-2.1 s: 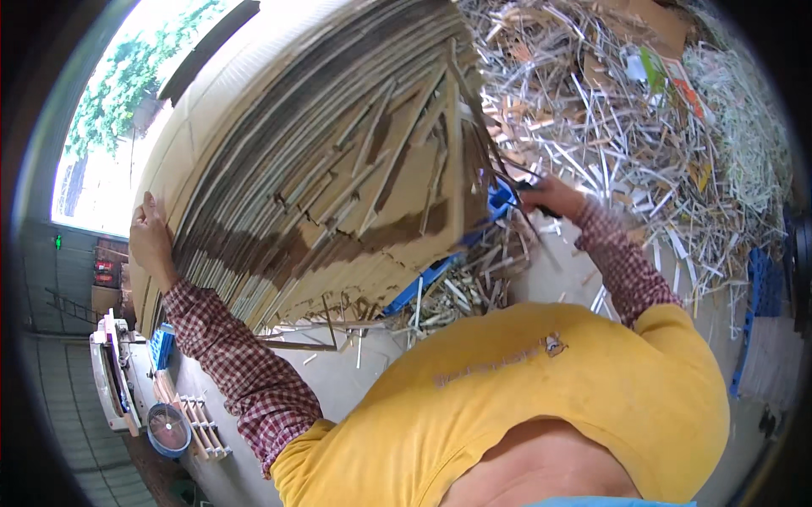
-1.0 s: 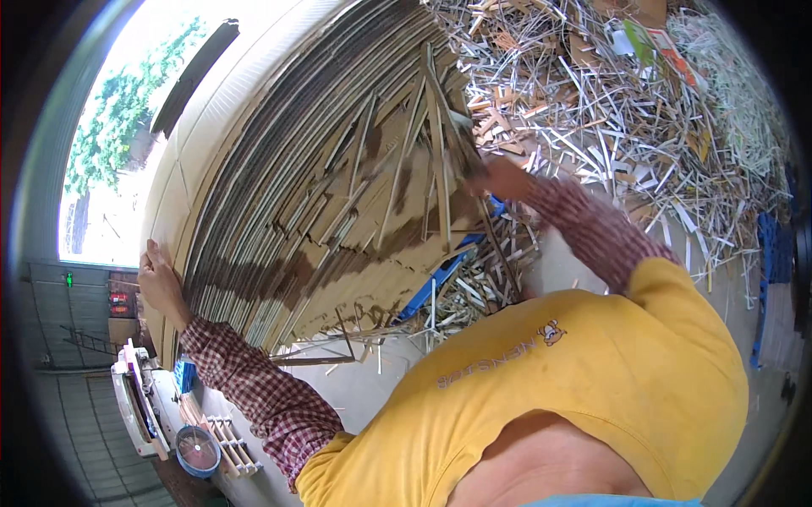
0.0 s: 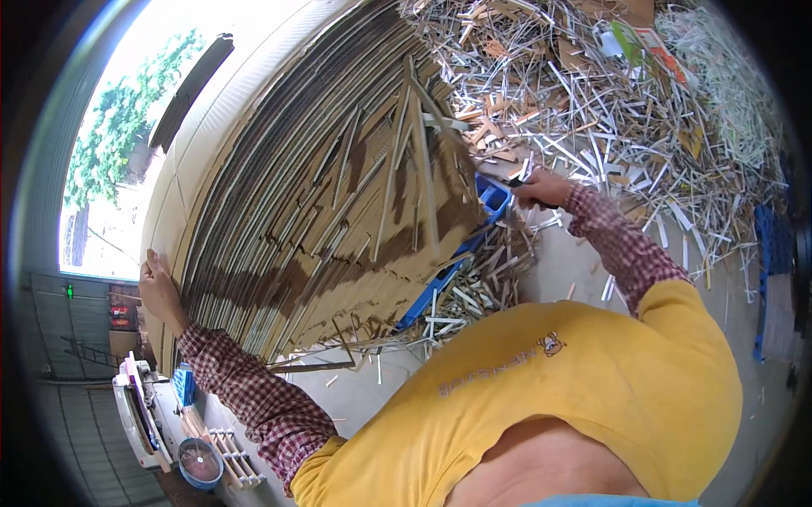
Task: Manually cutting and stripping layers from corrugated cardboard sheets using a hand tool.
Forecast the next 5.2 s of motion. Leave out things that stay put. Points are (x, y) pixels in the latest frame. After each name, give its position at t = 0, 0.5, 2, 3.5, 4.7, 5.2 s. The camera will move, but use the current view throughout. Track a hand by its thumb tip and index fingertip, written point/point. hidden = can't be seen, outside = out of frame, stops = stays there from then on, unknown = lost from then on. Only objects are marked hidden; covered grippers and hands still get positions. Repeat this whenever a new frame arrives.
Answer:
green-handled pliers: (520, 185) (421, 119) (435, 118) (475, 157) (417, 118) (431, 152)
right hand: (503, 194)/(512, 202) (406, 113)/(417, 136) (434, 124)/(441, 141) (459, 160)/(467, 156) (411, 124)/(425, 141) (435, 171)/(450, 177)

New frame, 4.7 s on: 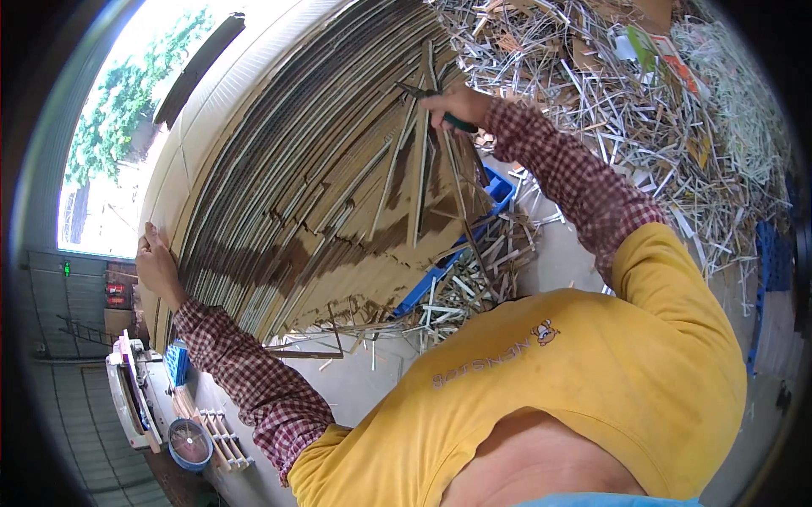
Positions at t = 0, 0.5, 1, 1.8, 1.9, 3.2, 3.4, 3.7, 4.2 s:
green-handled pliers: (433, 101) (444, 136) (427, 106) (354, 187) (352, 187) (376, 260) (332, 213) (357, 273) (321, 215)
right hand: (426, 106)/(438, 125) (447, 155)/(461, 163) (420, 110)/(430, 126) (350, 200)/(366, 208) (349, 200)/(365, 208) (376, 270)/(385, 263) (333, 225)/(351, 230) (358, 287)/(360, 276) (321, 229)/(340, 235)

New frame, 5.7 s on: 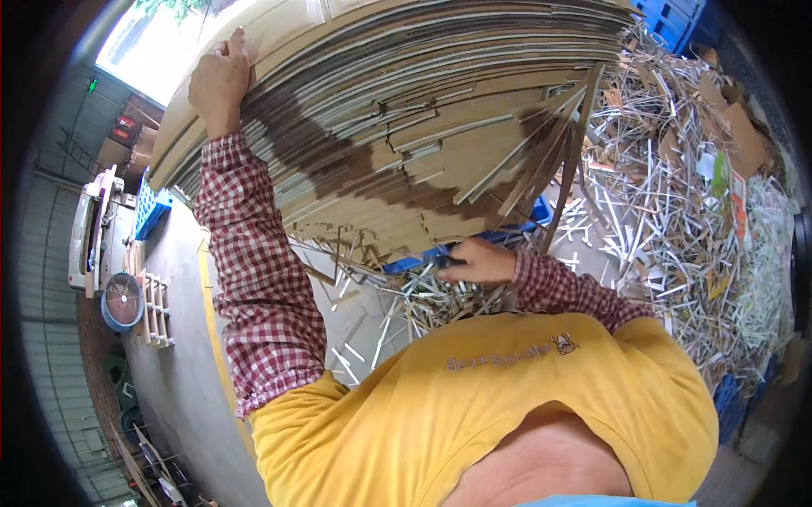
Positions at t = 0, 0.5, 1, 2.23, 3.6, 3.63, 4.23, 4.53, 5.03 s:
green-handled pliers: (447, 261) (433, 276) (418, 132) (439, 225) (430, 163) (425, 160) (432, 169) (420, 144) (454, 235)
right hand: (434, 256)/(429, 240) (419, 262)/(428, 250) (416, 138)/(419, 157) (441, 244)/(450, 249) (431, 179)/(438, 194) (428, 171)/(436, 187) (427, 182)/(437, 195) (416, 146)/(422, 167) (461, 251)/(458, 252)

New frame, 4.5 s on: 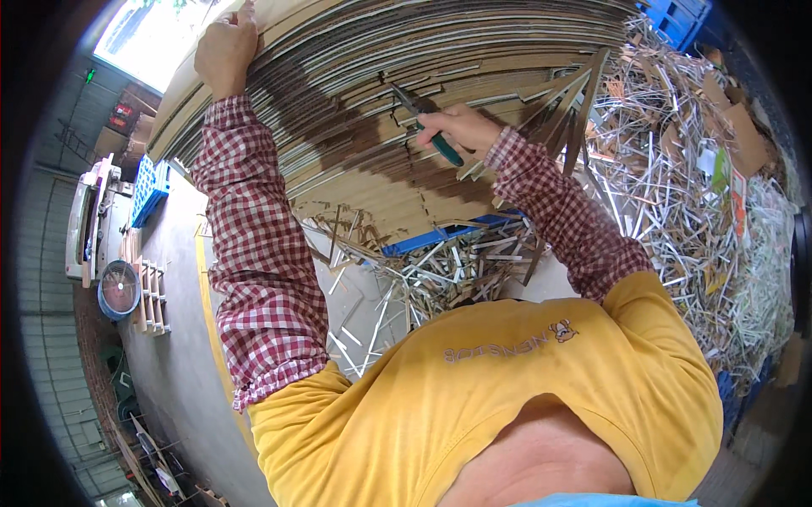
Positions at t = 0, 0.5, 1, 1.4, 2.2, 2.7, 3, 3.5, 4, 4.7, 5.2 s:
green-handled pliers: (425, 120) (458, 213) (422, 137) (450, 166) (455, 161) (484, 229) (480, 206) (463, 248) (470, 287) (445, 163) (426, 156)
left hand: (247, 6)/(240, 19) (246, 8)/(238, 21) (247, 2)/(235, 15) (244, 8)/(234, 20) (237, 4)/(232, 36) (236, 7)/(233, 37) (244, 3)/(232, 18) (232, 7)/(227, 37) (235, 13)/(229, 37) (231, 15)/(228, 30) (238, 5)/(230, 23)
right hand: (421, 122)/(426, 144) (465, 228)/(461, 230) (421, 155)/(427, 168) (451, 184)/(468, 196) (455, 174)/(463, 188) (473, 245)/(476, 226) (486, 224)/(485, 218) (454, 257)/(470, 249) (452, 278)/(448, 262) (442, 170)/(448, 182) (421, 164)/(431, 181)

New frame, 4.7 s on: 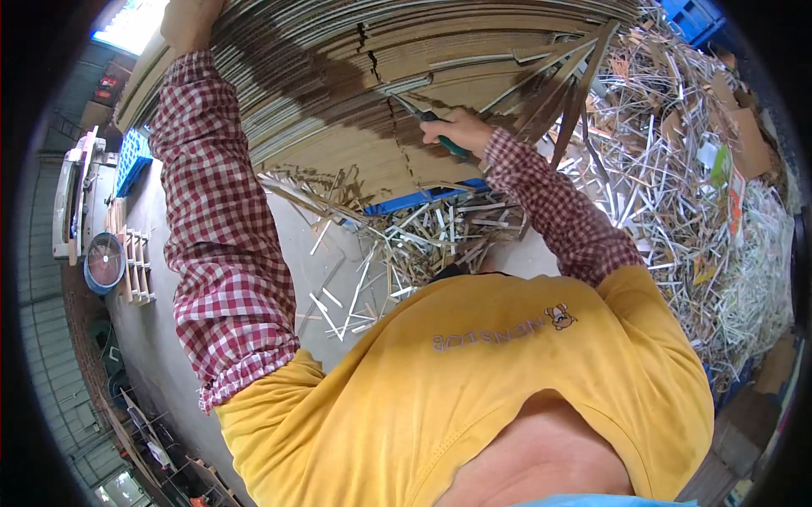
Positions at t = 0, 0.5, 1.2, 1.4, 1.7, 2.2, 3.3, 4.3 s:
green-handled pliers: (429, 120) (409, 113) (421, 178) (484, 251) (425, 135) (449, 238) (426, 121) (410, 115)
right hand: (424, 128)/(431, 141) (403, 121)/(414, 139) (426, 189)/(423, 176) (470, 259)/(477, 251) (424, 154)/(438, 166) (445, 252)/(464, 248) (421, 133)/(429, 145) (402, 125)/(411, 143)

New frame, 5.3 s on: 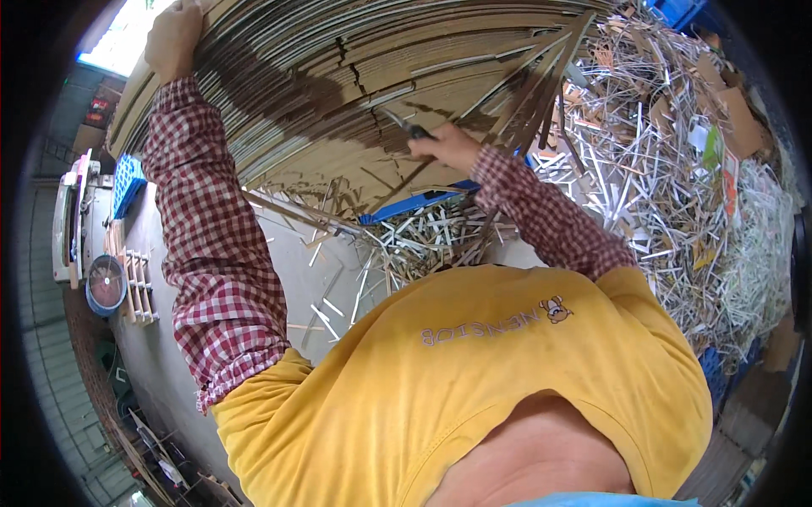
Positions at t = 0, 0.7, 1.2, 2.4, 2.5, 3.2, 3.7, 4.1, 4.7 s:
green-handled pliers: (417, 132) (472, 171) (445, 188) (427, 205) (427, 245) (401, 132) (429, 181) (406, 133) (417, 148)
right hand: (414, 148)/(424, 161) (465, 176)/(465, 161) (446, 201)/(451, 200) (416, 193)/(425, 200) (422, 203)/(431, 208) (394, 142)/(406, 156) (426, 194)/(431, 194) (399, 142)/(409, 157) (419, 167)/(431, 177)

